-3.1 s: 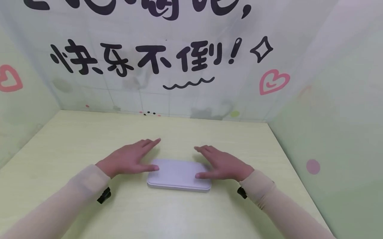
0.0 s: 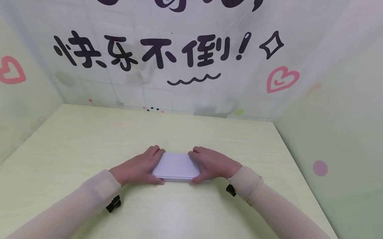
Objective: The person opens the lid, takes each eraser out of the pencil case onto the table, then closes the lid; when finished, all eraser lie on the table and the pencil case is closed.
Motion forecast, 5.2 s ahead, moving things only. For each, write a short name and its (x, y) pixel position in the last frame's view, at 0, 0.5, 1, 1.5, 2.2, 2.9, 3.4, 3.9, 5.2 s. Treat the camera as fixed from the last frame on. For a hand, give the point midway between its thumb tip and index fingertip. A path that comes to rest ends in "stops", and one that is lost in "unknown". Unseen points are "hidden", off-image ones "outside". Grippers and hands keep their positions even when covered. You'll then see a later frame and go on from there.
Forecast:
lavender pencil case: (178, 167) (179, 167) (179, 167) (180, 166) (183, 162) (183, 158) stops
left hand: (165, 169) (165, 169) (164, 169) (162, 167) (159, 161) (159, 163) stops
right hand: (190, 171) (190, 169) (189, 169) (190, 168) (203, 148) (205, 136) (204, 140) (204, 140) (196, 168)

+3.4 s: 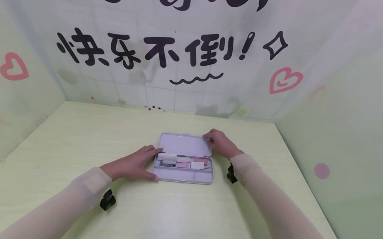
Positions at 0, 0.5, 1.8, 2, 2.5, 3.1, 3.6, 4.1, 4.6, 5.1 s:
white eraser: (197, 165) (197, 165) (197, 165) (197, 165) (198, 165) (199, 164) (201, 159) (215, 142) (221, 136) (222, 136)
right hand: (206, 140) (206, 140) (198, 168) (198, 168) (200, 167) (201, 164) (203, 161) (218, 144) (223, 137) (224, 137)

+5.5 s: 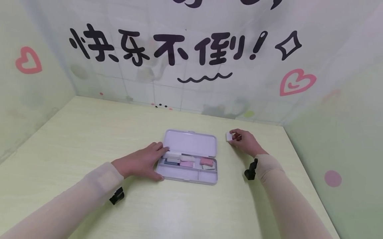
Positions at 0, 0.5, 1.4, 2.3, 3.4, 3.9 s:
white eraser: (188, 158) (188, 158) (188, 158) hidden (191, 157) (213, 146)
right hand: (231, 138) (231, 138) (205, 147) (187, 162) (191, 158) (215, 145)

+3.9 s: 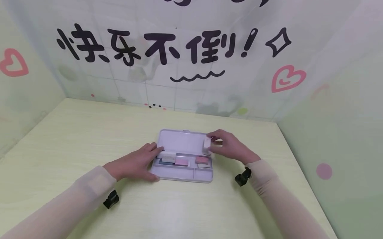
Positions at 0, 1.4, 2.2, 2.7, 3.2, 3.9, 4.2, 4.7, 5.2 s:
white eraser: (207, 144) (237, 137) stops
right hand: (209, 144) (240, 137) (239, 136) (218, 140) (200, 161) (198, 163) (201, 162) (201, 161) (203, 156)

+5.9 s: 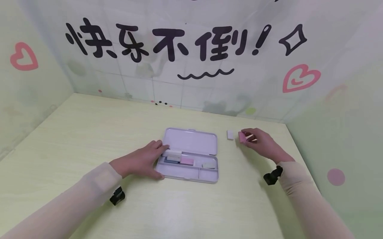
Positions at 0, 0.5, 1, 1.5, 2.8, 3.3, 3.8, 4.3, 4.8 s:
coral pink eraser: (242, 137) (258, 138) stops
right hand: (243, 138) (260, 139) (259, 141) (260, 141) (187, 161) (187, 164) (188, 164) (189, 165) (192, 161)

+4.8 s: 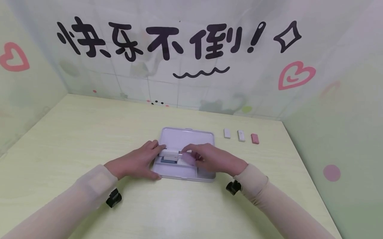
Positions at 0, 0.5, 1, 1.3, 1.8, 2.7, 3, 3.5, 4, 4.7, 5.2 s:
light pink eraser: (189, 159) (214, 141) (250, 136) (264, 137) (267, 139) stops
right hand: (188, 160) (215, 142) (252, 136) (266, 137) (270, 140) (273, 143) (273, 143) (274, 142) (239, 131) (180, 158) (172, 161)

